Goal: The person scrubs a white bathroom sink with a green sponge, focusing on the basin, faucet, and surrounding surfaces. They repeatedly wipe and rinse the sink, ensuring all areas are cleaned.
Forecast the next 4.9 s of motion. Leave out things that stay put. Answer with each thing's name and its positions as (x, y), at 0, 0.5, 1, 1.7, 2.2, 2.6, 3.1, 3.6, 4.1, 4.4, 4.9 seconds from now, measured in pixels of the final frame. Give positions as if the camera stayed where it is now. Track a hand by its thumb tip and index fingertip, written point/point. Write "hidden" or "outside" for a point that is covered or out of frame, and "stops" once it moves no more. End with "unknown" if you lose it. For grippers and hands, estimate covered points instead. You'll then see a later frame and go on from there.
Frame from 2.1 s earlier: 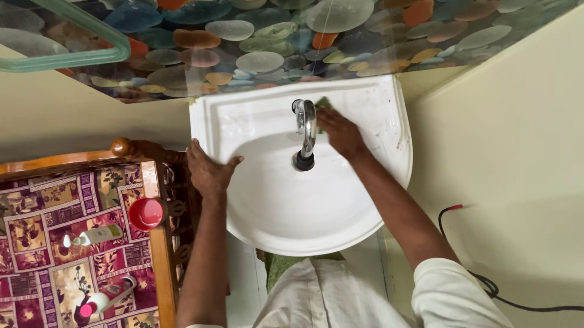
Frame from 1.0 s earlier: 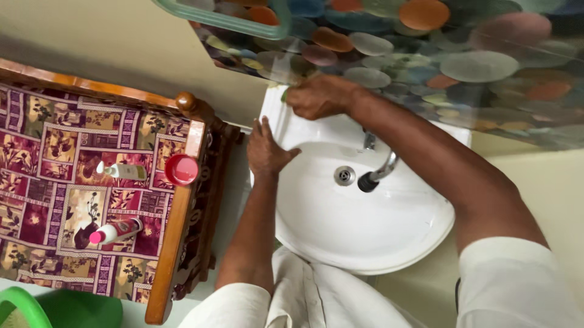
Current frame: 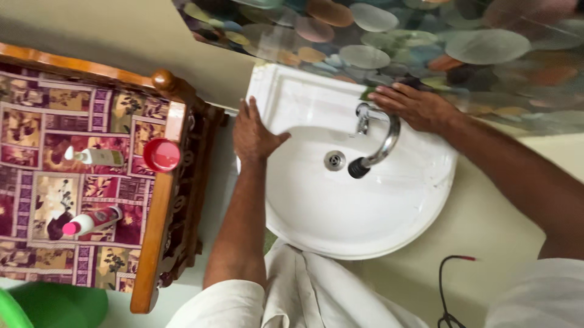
green scrub sponge: (369, 94) (397, 119) (391, 120) (425, 157) (419, 154) (414, 152) (386, 163) (297, 203) (288, 206) (261, 154) hidden
left hand: (288, 137)/(249, 96) (286, 135)/(248, 95) (287, 134)/(249, 94) (288, 139)/(272, 94) (291, 140)/(276, 94) (293, 141)/(279, 97) (291, 139)/(274, 95) (291, 138)/(271, 95) (294, 135)/(271, 98) (253, 116)/(256, 96) (225, 139)/(217, 118)
right hand: (405, 111)/(376, 106) (384, 135)/(397, 117) (351, 147)/(387, 116) (385, 170)/(429, 152) (426, 129)/(452, 117) (381, 169)/(408, 150) (357, 176)/(382, 160) (296, 219)/(292, 201) (282, 220)/(286, 198) (244, 186)/(252, 151) (232, 110)/(242, 85)

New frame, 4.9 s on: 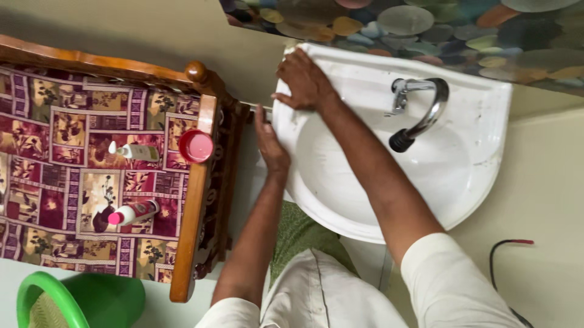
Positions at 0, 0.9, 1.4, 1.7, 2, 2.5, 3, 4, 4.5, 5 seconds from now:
green scrub sponge: hidden hidden hidden (319, 76) (356, 75) (365, 82) hidden hidden (457, 172) (489, 132)
left hand: (267, 126)/(257, 106) (259, 122)/(269, 106) (293, 121)/(273, 104) (296, 113)/(271, 104) (302, 111)/(270, 105) (307, 106)/(287, 92) (310, 96)/(292, 76) (311, 94)/(297, 73) stops
right hand: (272, 97)/(281, 71) (284, 164)/(285, 126) (283, 87)/(282, 74) (299, 100)/(321, 68) (321, 89)/(352, 69) (324, 105)/(354, 78) (323, 101)/(342, 78) (362, 173)/(395, 157) (446, 192)/(452, 182) (481, 129)/(516, 122)

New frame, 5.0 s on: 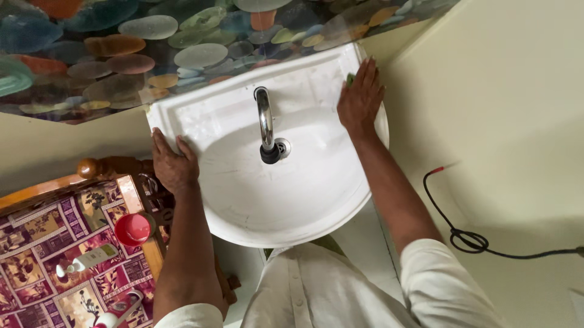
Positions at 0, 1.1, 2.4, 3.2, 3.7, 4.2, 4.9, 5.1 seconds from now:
green scrub sponge: (352, 81) hidden (352, 78) (326, 103) (304, 96) (364, 62) (333, 97) (332, 74)
right hand: (344, 83)/(368, 61) (355, 54)/(364, 51) (342, 87)/(367, 65) (313, 125)/(325, 93) (303, 111)/(306, 85) (338, 77)/(362, 62) (315, 115)/(336, 83) (309, 83)/(343, 58)

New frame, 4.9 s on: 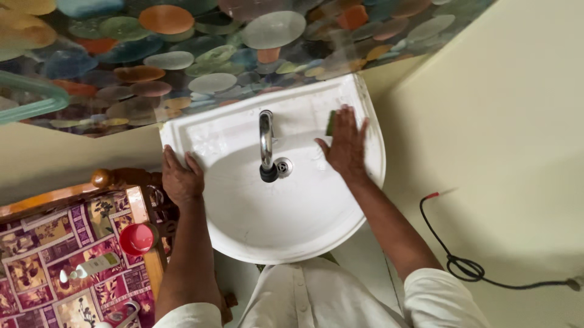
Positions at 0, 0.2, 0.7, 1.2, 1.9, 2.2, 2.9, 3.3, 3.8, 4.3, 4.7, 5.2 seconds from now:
green scrub sponge: (334, 123) (334, 102) (325, 162) (236, 232) hidden hidden hidden hidden hidden hidden hidden hidden
left hand: (186, 154)/(166, 146) (188, 154)/(167, 147) (187, 156)/(166, 149) (182, 156)/(162, 148) (184, 155)/(161, 145) (164, 164)/(162, 145) (171, 190)/(145, 185) (151, 204)/(132, 195) (182, 164)/(157, 164) (182, 163)/(157, 157) (181, 160)/(158, 155) (184, 156)/(159, 152)
right hand: (316, 139)/(338, 111) (312, 109)/(345, 88) (316, 180)/(320, 149) (240, 250)/(236, 226) (279, 246)/(286, 225) (202, 220)/(213, 189) (163, 156)/(161, 154) (173, 185)/(158, 168) (315, 204)/(319, 172) (217, 229)/(223, 203) (335, 199)/(343, 164) (283, 258)/(281, 234)

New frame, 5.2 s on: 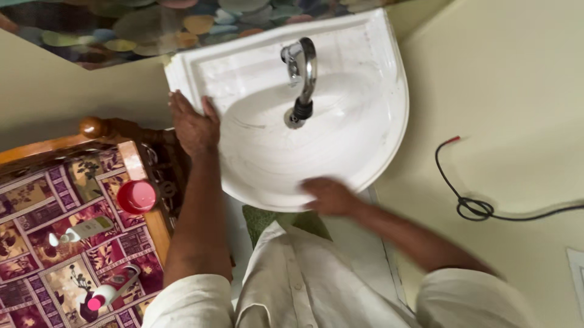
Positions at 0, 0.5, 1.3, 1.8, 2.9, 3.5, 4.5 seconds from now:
left hand: (204, 96)/(175, 90) (202, 99)/(173, 93) (222, 135)/(172, 127) (225, 122)/(174, 113) (231, 127)/(181, 114) (205, 127)/(197, 111) (232, 112)/(211, 72)
right hand: (306, 208)/(302, 186) (362, 123)/(361, 88) (358, 132)/(360, 105) (267, 194)/(258, 173) (356, 170)/(342, 158) (249, 178)/(230, 163) (339, 126)/(342, 92)

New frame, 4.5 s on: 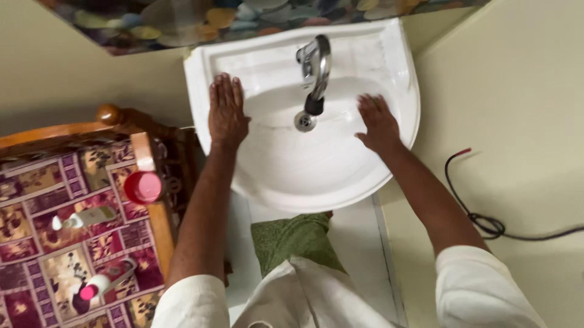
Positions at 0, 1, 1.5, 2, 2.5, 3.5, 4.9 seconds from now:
green scrub sponge: hidden hidden hidden (331, 83) (355, 90) (351, 71) (309, 120)
left hand: (251, 117)/(235, 78) (284, 94)/(262, 65) (293, 108)/(271, 73) (280, 110)/(255, 71) (271, 101)/(232, 68) (263, 113)/(244, 69) (268, 157)/(270, 122)
right hand: (354, 139)/(359, 106) (329, 77)/(352, 46) (317, 83)/(336, 52) (323, 99)/(330, 68) (338, 107)/(363, 70) (326, 78)/(360, 50) (312, 146)/(323, 113)

